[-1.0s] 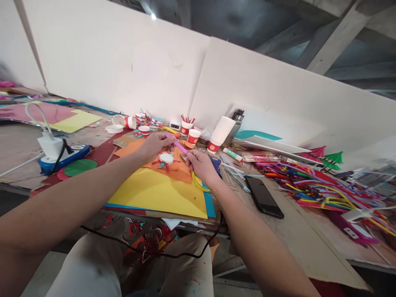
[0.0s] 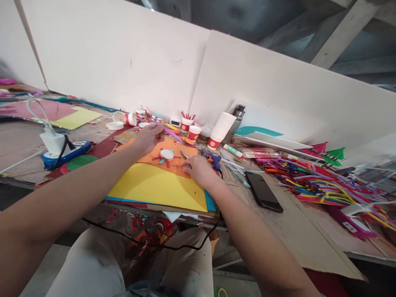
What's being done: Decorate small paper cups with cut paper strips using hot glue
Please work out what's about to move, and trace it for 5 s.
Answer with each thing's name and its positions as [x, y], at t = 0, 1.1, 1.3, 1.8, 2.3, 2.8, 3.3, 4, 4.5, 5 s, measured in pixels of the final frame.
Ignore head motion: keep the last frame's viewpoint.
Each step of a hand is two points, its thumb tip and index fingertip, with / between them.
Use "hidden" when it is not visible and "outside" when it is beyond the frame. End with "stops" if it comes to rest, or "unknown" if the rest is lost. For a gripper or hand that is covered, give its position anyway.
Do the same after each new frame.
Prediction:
cut paper cup with red and blue strips: [167, 154] [168, 155] [167, 151] [174, 134] [187, 140] [185, 136] [181, 135] [185, 140] stops
pink marker: [172, 134] [193, 151] [190, 146] [197, 143] [203, 143] [209, 142] [204, 143] [199, 147] [197, 147] [195, 148]
left hand: [168, 123]/[166, 129] [163, 151]/[157, 152] [161, 151]/[156, 154] [169, 134]/[166, 140] [182, 136]/[178, 141] [181, 135]/[182, 138] [178, 133]/[177, 137] [184, 139]/[181, 144] stops
right hand: [185, 168]/[186, 170] [188, 150]/[183, 148] [185, 146]/[182, 146] [185, 137]/[190, 139] [190, 139]/[197, 139] [204, 133]/[199, 136] [196, 136]/[196, 137] [190, 143]/[190, 140] [189, 142]/[189, 141] [186, 144]/[186, 143]

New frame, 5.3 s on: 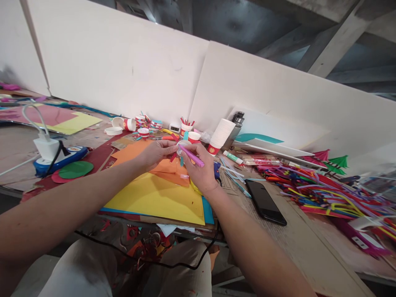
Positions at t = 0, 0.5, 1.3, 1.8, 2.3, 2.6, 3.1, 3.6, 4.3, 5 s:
pink marker: [192, 156] [192, 156] [193, 156] [193, 155] [194, 155] [195, 155] [196, 154] [198, 154] stops
right hand: [183, 152]/[182, 150] [183, 151]/[183, 151] [184, 151]/[184, 150] [185, 150]/[185, 149] [186, 149]/[185, 148] [186, 149]/[186, 148] [187, 148]/[188, 148] [189, 147]/[189, 148] [191, 147]/[192, 147] [193, 147]/[194, 148]

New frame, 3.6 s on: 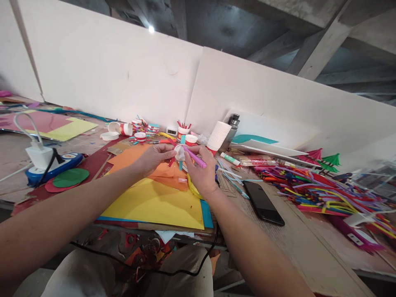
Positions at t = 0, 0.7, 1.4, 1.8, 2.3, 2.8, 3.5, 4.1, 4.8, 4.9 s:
cut paper cup with red and blue strips: [181, 153] [181, 152] [180, 149] [179, 147] [177, 145] [177, 144] [177, 145] [179, 149] [181, 153] [181, 153]
left hand: [178, 152]/[178, 155] [177, 151]/[177, 154] [176, 149]/[175, 152] [175, 147]/[173, 151] [173, 145]/[171, 148] [173, 145]/[171, 148] [174, 146]/[172, 146] [176, 148]/[174, 153] [178, 153]/[178, 156] [178, 152]/[178, 156]

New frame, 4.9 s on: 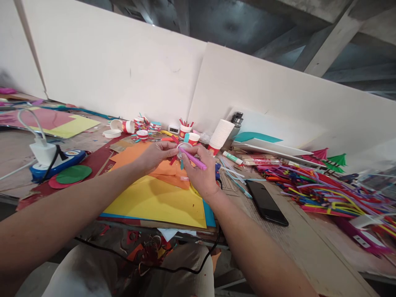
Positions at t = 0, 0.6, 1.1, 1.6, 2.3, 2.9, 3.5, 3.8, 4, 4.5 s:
cut paper cup with red and blue strips: [184, 151] [182, 147] [180, 143] [180, 142] [181, 146] [180, 146] [181, 150] [183, 152] stops
pink marker: [194, 159] [193, 161] [194, 161] [195, 160] [207, 153] [209, 152] [203, 154] [201, 156] stops
left hand: [180, 150]/[181, 154] [180, 147]/[177, 151] [177, 144]/[174, 146] [175, 143]/[173, 145] [177, 145]/[175, 149] [177, 146]/[175, 147] [179, 149]/[176, 152] [182, 151]/[179, 155] [185, 149]/[184, 153] [183, 149]/[181, 155]
right hand: [183, 154]/[183, 153] [182, 156]/[184, 158] [184, 155]/[184, 157] [185, 155]/[186, 157] [198, 145]/[198, 148] [199, 146]/[199, 148] [196, 148]/[196, 150] [193, 151]/[193, 150] stops

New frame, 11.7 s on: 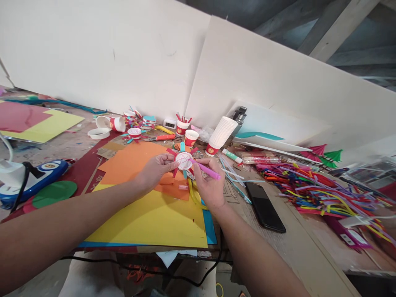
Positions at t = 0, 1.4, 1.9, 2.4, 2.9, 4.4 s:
pink marker: [207, 171] [199, 176] [205, 174] [204, 173] [203, 172] [201, 172]
left hand: [183, 163]/[179, 163] [182, 162]/[179, 163] [180, 157]/[180, 160] [179, 156]/[179, 160] [182, 160]/[183, 164] [181, 160]/[178, 162]
right hand: [195, 163]/[195, 164] [188, 168]/[188, 171] [193, 166]/[192, 167] stops

